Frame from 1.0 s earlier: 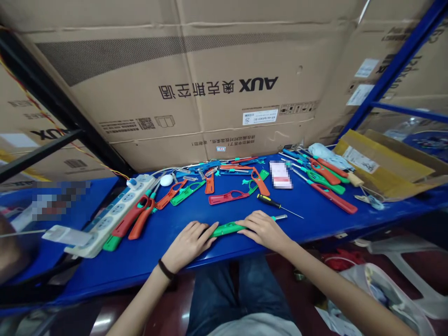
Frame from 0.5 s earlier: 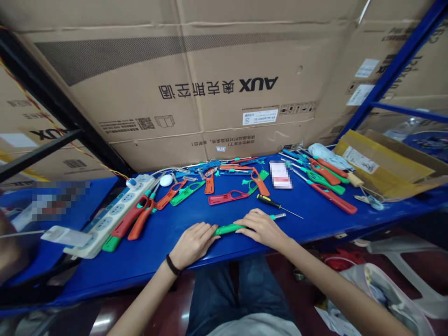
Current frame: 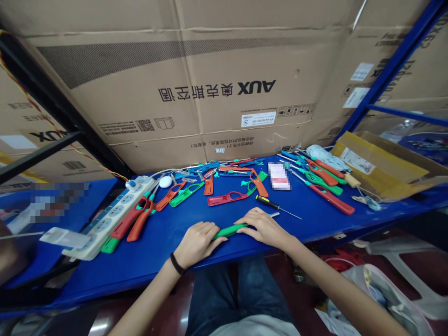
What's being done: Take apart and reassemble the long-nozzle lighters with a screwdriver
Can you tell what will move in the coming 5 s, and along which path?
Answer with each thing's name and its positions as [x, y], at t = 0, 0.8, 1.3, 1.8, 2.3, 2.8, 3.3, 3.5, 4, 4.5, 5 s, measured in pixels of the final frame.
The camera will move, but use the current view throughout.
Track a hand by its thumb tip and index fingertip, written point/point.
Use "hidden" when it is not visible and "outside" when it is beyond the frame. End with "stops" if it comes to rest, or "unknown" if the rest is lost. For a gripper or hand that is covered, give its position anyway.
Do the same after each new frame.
green long-nozzle lighter: [232, 230] [232, 224] [238, 222] [241, 222] [241, 219] [244, 222] [244, 227] [250, 230] [239, 227] [229, 224] [229, 224]
black and yellow screwdriver: [271, 204] [271, 204] [271, 204] [271, 204] [271, 204] [271, 204] [271, 204] [271, 204] [271, 204] [272, 201] [281, 190]
left hand: [226, 239]/[218, 237] [227, 234]/[226, 242] [223, 228]/[216, 245] [226, 234]/[224, 245] [226, 236]/[225, 242] [227, 240]/[227, 249] [227, 240]/[227, 258] [231, 247]/[230, 267] [221, 226]/[215, 239] [203, 220]/[209, 220] [203, 212]/[206, 210]
right hand: [237, 232]/[233, 226] [238, 209]/[235, 211] [248, 210]/[246, 211] [278, 190]/[272, 189] [255, 204]/[251, 197] [262, 200]/[253, 196] [262, 202]/[251, 199] [269, 204]/[255, 199] [283, 208]/[277, 215] [269, 205]/[268, 196] [278, 194]/[278, 186]

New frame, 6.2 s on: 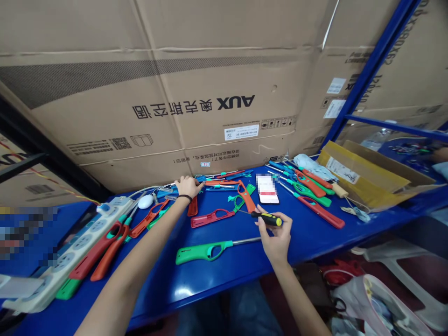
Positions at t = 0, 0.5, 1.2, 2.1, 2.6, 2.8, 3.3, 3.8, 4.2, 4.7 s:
left hand: [203, 183]/[199, 188] [204, 188]/[204, 189] [202, 186]/[203, 188] [206, 207]/[206, 205] [202, 207]/[202, 208] [208, 208]/[205, 207] [198, 207]/[197, 207] [175, 247]/[178, 245] [178, 255]/[181, 252] [186, 268]/[185, 248]

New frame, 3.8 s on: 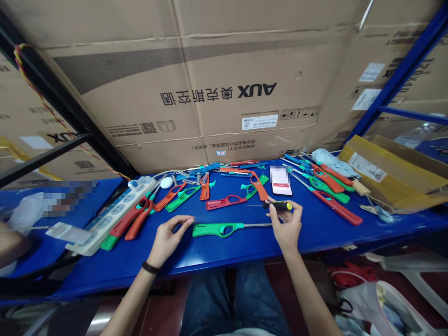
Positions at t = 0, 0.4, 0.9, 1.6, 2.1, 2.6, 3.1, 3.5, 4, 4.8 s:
green long-nozzle lighter: [226, 229] [226, 230] [226, 231] [238, 241] [239, 240] [238, 241] [239, 240] [240, 240] [242, 241] [244, 239]
black and yellow screwdriver: [279, 205] [278, 206] [275, 205] [218, 209] [215, 211] [216, 212] [216, 213] [217, 219] [199, 213] [203, 217]
left hand: [192, 221]/[194, 220] [194, 228]/[196, 226] [201, 240]/[200, 223] [213, 248]/[215, 234] stops
right hand: [270, 207]/[283, 204] [269, 207]/[283, 204] [267, 208]/[278, 202] [214, 217]/[217, 201] [210, 221]/[214, 204] [211, 221]/[215, 205] [212, 222]/[216, 205] [203, 219]/[209, 212] [196, 209]/[193, 210] [195, 216]/[200, 209]

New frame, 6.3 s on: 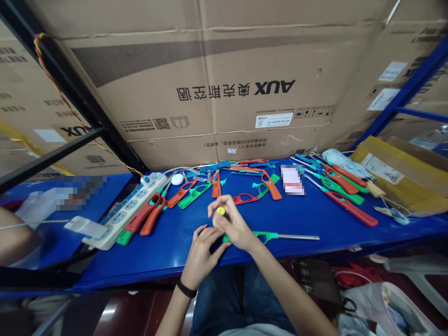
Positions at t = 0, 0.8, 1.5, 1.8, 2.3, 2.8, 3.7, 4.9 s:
green long-nozzle lighter: [259, 237] [259, 237] [259, 237] [258, 235] [255, 231] [254, 234] [255, 239] [256, 205]
black and yellow screwdriver: [222, 217] [222, 215] [222, 220] [226, 220] [225, 215] [224, 219] [272, 200] [271, 195]
left hand: [228, 242]/[228, 234] [228, 243]/[228, 232] [228, 242]/[228, 233] [227, 242]/[228, 233] [226, 241]/[225, 232] [225, 241]/[225, 232] [243, 247]/[240, 236] [216, 237]/[216, 227]
right hand: [217, 211]/[216, 210] [223, 202]/[214, 211] [224, 210]/[216, 213] [231, 210]/[219, 214] [227, 206]/[217, 206] [206, 226]/[227, 218] [281, 196]/[289, 197] [249, 218]/[256, 216]

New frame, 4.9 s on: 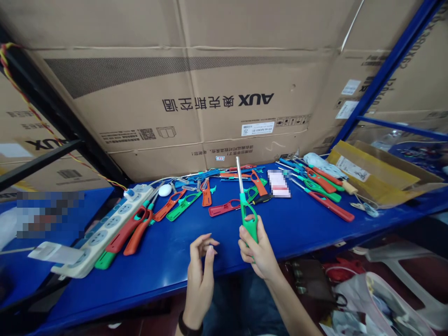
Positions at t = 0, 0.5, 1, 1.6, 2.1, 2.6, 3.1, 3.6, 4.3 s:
green long-nozzle lighter: [246, 211] [221, 233] [225, 243] [229, 242] [231, 242] [230, 244] [182, 242] [162, 233] [139, 223]
left hand: [208, 247]/[208, 237] [221, 232]/[223, 223] [226, 227]/[240, 227] [225, 225]/[240, 227] [224, 227]/[240, 230] [224, 229]/[240, 232] [184, 221]/[191, 226] unknown
right hand: [240, 225]/[247, 222] [234, 236]/[226, 238] [233, 237]/[221, 273] [236, 234]/[236, 272] [237, 235]/[225, 253] [236, 238]/[227, 265] [231, 241]/[226, 238] [238, 231]/[237, 228] [238, 233]/[234, 238]

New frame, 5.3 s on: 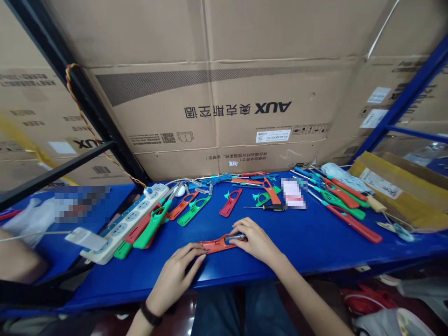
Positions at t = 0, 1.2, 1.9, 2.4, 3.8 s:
orange lighter shell half: [216, 245] [246, 241] stops
orange lighter shell half: [246, 182] [245, 174] [228, 225] [234, 228] [234, 228]
small clear lighter gas tank: [234, 238] [276, 217] stops
left hand: [204, 260]/[209, 255] [233, 173]/[233, 174] [213, 223]/[214, 226] [242, 203]/[243, 204] [240, 178]/[237, 173]
right hand: [230, 240]/[230, 237] [276, 221]/[270, 218] [250, 266]/[242, 262] [261, 257]/[260, 232] [264, 252]/[260, 234]

